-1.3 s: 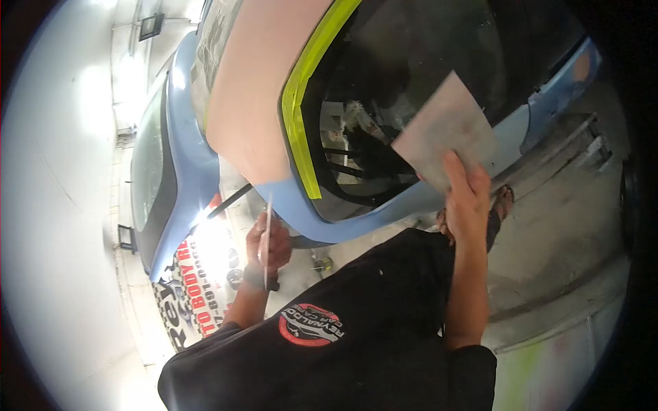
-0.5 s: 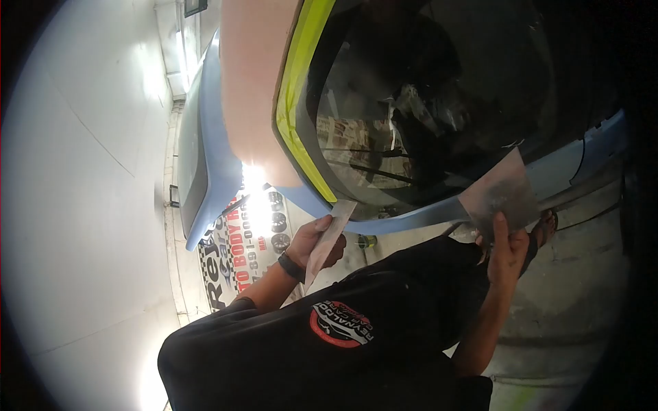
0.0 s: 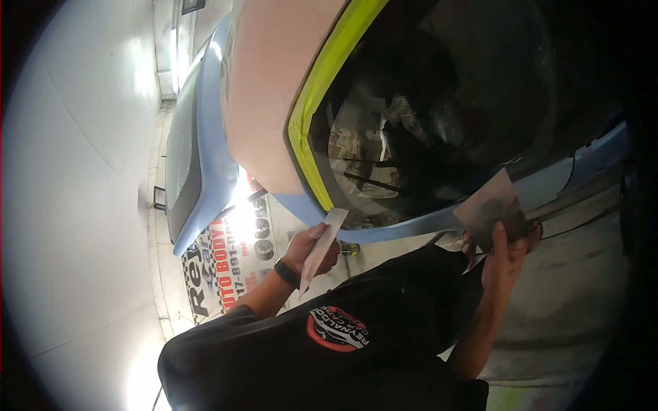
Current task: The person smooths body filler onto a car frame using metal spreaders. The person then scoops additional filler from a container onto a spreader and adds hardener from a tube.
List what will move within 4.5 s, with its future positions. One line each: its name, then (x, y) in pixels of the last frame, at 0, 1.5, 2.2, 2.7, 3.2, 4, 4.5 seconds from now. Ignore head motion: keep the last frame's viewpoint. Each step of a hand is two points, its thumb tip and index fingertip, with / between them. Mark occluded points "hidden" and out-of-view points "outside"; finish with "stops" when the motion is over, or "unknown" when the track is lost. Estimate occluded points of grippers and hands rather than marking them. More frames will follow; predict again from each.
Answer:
metal spreader with pink filler: (323, 250) (329, 210) (222, 220) (243, 243) (202, 22) (223, 10) (225, 10)
dark-smudged metal spreader: (491, 211) (412, 319) (282, 348) (225, 311) (534, 196) hidden hidden
left hand: (315, 222)/(332, 237) (303, 179)/(326, 182) (202, 193)/(213, 197) (213, 217)/(248, 227) outside outside outside
right hand: (501, 225)/(499, 217) (426, 339)/(408, 330) (293, 369)/(280, 333) (245, 349)/(232, 311) (575, 249)/(580, 154) unknown

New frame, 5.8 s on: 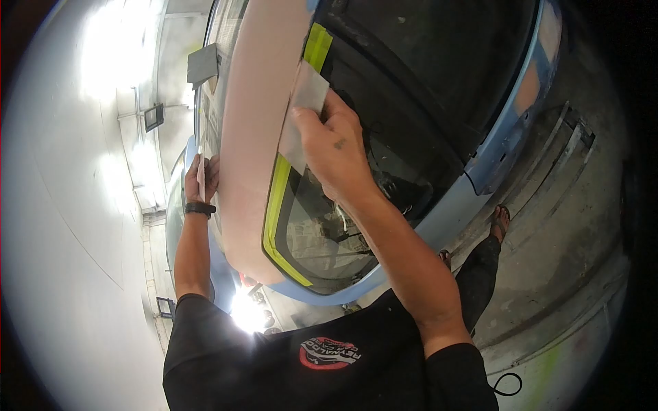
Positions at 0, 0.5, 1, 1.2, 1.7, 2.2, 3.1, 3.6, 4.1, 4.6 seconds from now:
dark-smudged metal spreader: (303, 115) (309, 142) (294, 142) (307, 147) (295, 137) (300, 159) (297, 157) (291, 170) (290, 178) (292, 187)
right hand: (303, 109)/(295, 96) (310, 141)/(302, 129) (290, 158)/(288, 132) (309, 153)/(303, 134) (292, 141)/(289, 119) (303, 165)/(294, 148) (297, 163)/(292, 143) (289, 179)/(287, 155) (292, 187)/(289, 168) (290, 198)/(289, 177)

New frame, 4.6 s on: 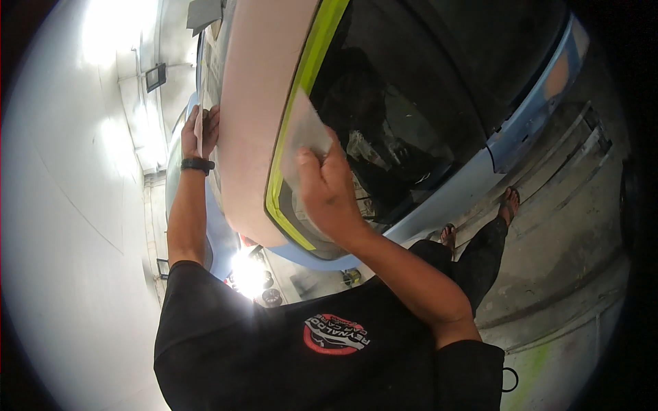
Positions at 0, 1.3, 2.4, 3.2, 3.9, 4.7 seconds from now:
metal spreader with pink filler: (199, 130) (199, 130) (200, 130) (204, 129) (221, 229) (247, 252)
dark-smudged metal spreader: (304, 138) (292, 151) (289, 130) (511, 215) (482, 268) (310, 300)
left hand: (192, 108)/(201, 115) (191, 109)/(202, 116) (191, 109)/(203, 115) (193, 109)/(210, 108) (205, 228)/(215, 222) (239, 252)/(253, 244)
right hand: (301, 150)/(301, 126) (293, 164)/(293, 138) (283, 145)/(288, 112) (520, 220)/(518, 213) (494, 292)/(502, 259) (314, 313)/(305, 290)

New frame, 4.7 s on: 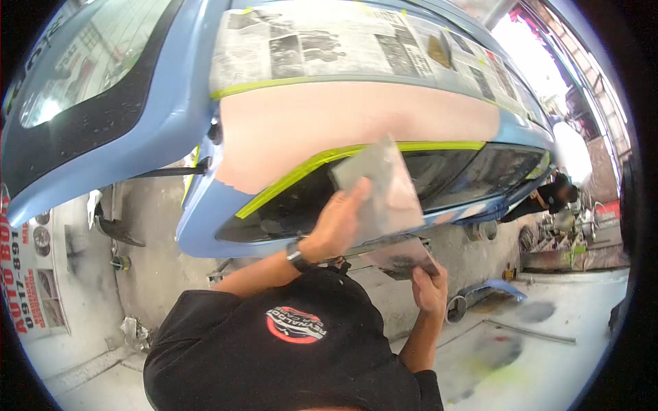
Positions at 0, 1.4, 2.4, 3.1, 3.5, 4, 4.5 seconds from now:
metal spreader with pink filler: (380, 190) (434, 200) (495, 240) (492, 261) (475, 265) (450, 264) (454, 279)
dark-smudged metal spreader: (403, 258) (422, 242) (477, 265) (471, 284) (448, 290) (419, 292) (430, 298)
left hand: (362, 182)/(380, 188) (392, 228)/(397, 200) (424, 145)/(450, 106) (477, 155)/(496, 133) (405, 162)/(437, 131) (295, 190)/(327, 141) (449, 167)/(476, 143)
right hand: (409, 268)/(406, 248) (429, 252)/(425, 234) (482, 276)/(481, 266) (475, 294)/(476, 287) (455, 303)/(455, 293) (427, 307)/(431, 291) (433, 309)/(435, 300)

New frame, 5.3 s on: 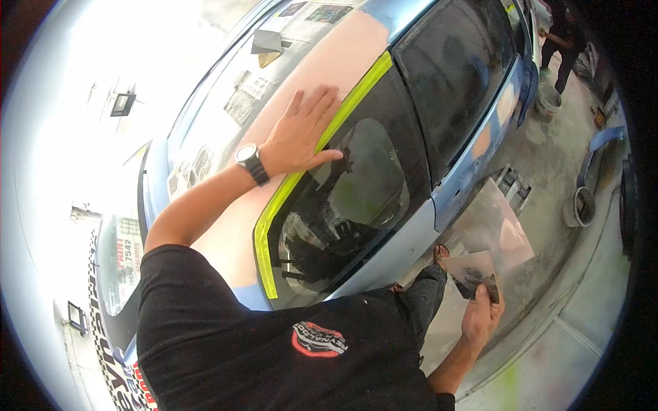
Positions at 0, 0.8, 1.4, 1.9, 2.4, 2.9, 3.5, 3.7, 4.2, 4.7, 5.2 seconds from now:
metal spreader with pink filler: (493, 226) (370, 244) (380, 267) (490, 230) (506, 218) (475, 237) (326, 261) (295, 268) (261, 213) (392, 163) (289, 316)
dark-smudged metal spreader: (472, 275) (368, 307) (374, 332) (467, 287) (486, 269) (450, 292) (342, 311) (329, 310) (478, 225) (392, 102) (259, 285)
left hand: (341, 154)/(338, 99) (277, 284)/(259, 246) (283, 225)/(253, 181) (363, 121)/(355, 66) (389, 95)/(386, 46) (321, 176)/(318, 119) (296, 300)/(315, 267) (280, 296)/(295, 301) (236, 224)/(252, 201) (369, 168)/(383, 154) (278, 328)/(280, 311)
right hand: (482, 289)/(482, 271) (387, 322)/(383, 301) (394, 350)/(388, 330) (479, 304)/(481, 281) (499, 284)/(499, 265) (462, 309)/(464, 287) (354, 325)/(342, 304) (338, 324)/(329, 301) (505, 242)/(503, 211) (429, 118)/(416, 110) (526, 200)/(530, 200)

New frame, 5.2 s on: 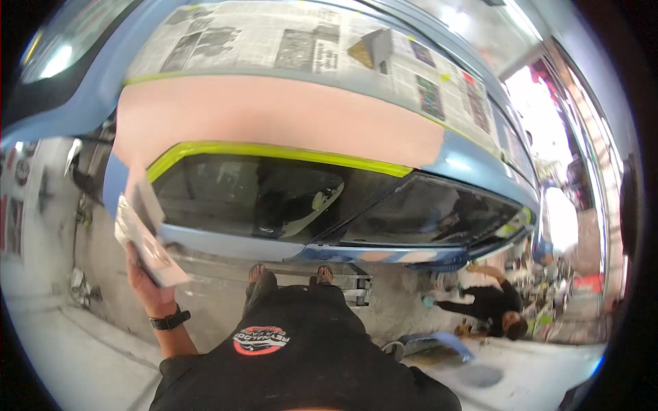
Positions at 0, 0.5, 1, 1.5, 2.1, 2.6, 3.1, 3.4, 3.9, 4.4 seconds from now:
metal spreader with pink filler: (146, 245) (212, 321) (241, 367) (292, 374) (319, 362) (315, 369) (324, 362) (325, 360) (309, 375) (308, 368)
dark-smudged metal spreader: (144, 195) (181, 280) (205, 340) (255, 356) (287, 343) (282, 355) (289, 345) (293, 340) (276, 364) (272, 353)
left hand: (131, 248)/(142, 231) (197, 334)/(194, 316) (233, 380)/(229, 364) (288, 388)/(281, 376) (314, 377)/(308, 365) (312, 383)/(306, 371) (319, 378)/(312, 365) (319, 374)/(314, 361) (307, 388)/(301, 377) (304, 382)/(298, 370)
right hand: (359, 318)/(362, 320) (421, 220)/(420, 175) (259, 158)/(224, 132) (326, 169)/(291, 150) (426, 188)/(408, 162) (244, 137)/(218, 106) (383, 166)/(370, 132) (411, 189)/(399, 158) (188, 163)/(159, 143) (317, 175)/(281, 149)

